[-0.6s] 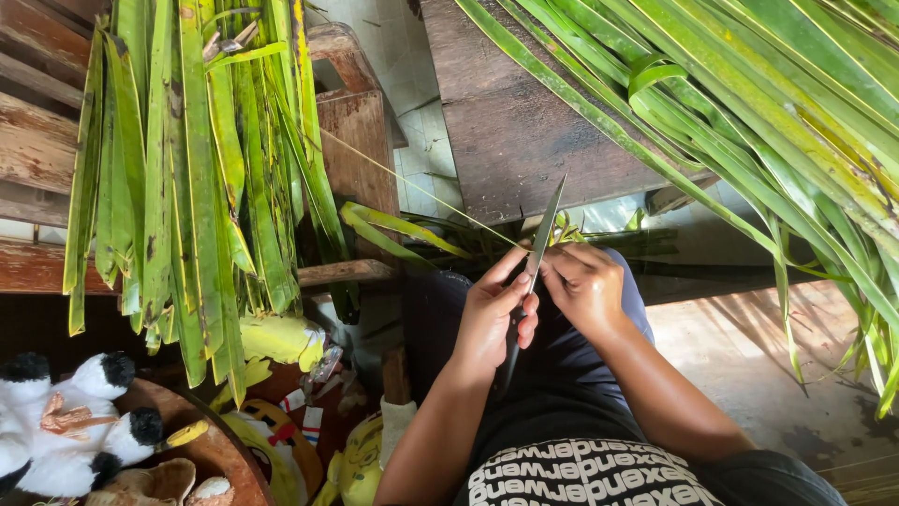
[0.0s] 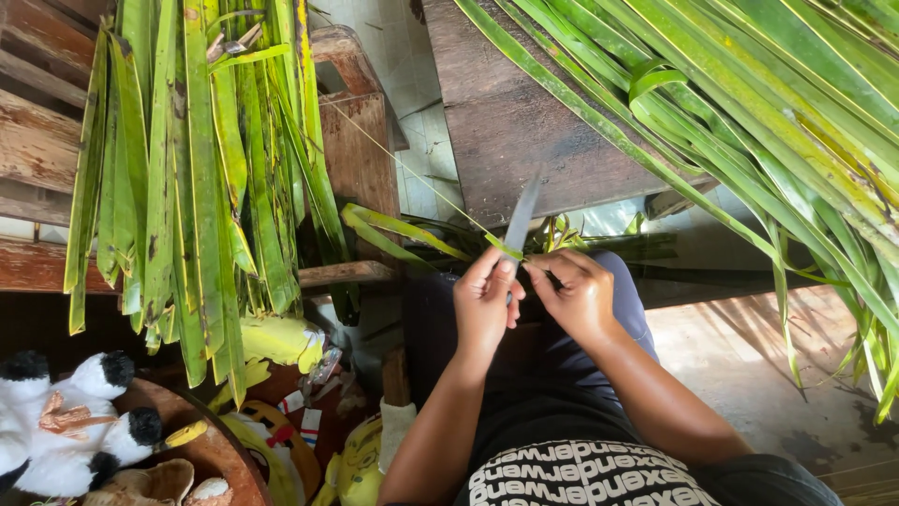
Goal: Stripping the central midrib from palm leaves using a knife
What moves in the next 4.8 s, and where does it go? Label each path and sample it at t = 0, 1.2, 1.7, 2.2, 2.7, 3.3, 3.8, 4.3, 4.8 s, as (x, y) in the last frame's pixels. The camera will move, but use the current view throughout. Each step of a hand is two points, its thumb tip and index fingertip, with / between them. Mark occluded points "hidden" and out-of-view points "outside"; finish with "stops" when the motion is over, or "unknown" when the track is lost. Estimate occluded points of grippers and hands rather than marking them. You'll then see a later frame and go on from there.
black-handled knife: (514, 253) (508, 259) (524, 267) (449, 259) (519, 266) (502, 275) (503, 263) (447, 268) (460, 266)
thin palm leaf midrib: (435, 193) (467, 207) (454, 191) (464, 187) (628, 121) (662, 169) (621, 229) (564, 236) (595, 268)
left hand: (507, 266)/(504, 242) (503, 265)/(498, 237) (520, 274)/(521, 249) (440, 258)/(408, 233) (515, 276)/(497, 244) (497, 284)/(461, 258) (501, 267)/(505, 252) (443, 271)/(441, 254) (457, 268)/(457, 249)
right hand: (529, 265)/(532, 269) (533, 270)/(533, 271) (531, 272)/(532, 275) (536, 266)/(534, 260) (531, 235)/(531, 231) (544, 229)/(544, 228) (554, 237)/(547, 238) (511, 294)/(508, 295) (498, 259)/(499, 262)

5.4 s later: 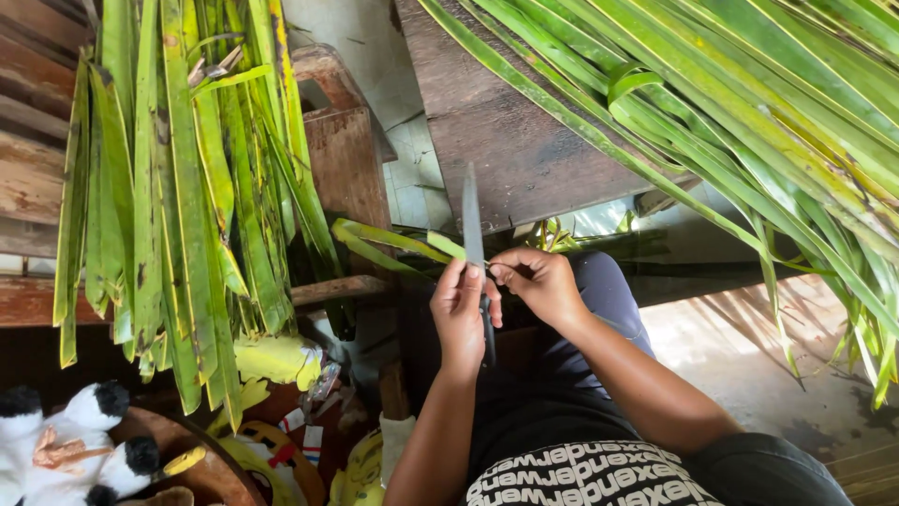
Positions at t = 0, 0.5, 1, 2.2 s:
black-handled knife: (476, 264) (492, 265) stops
thin palm leaf midrib: (541, 277) (522, 274) (525, 277) (529, 279)
left hand: (475, 271)/(468, 247) (489, 271)/(482, 241) (494, 272)/(488, 243) (496, 264)/(482, 230)
right hand: (497, 272)/(495, 268) (508, 270)/(505, 267) (507, 271)/(505, 265) (521, 272)/(518, 268)

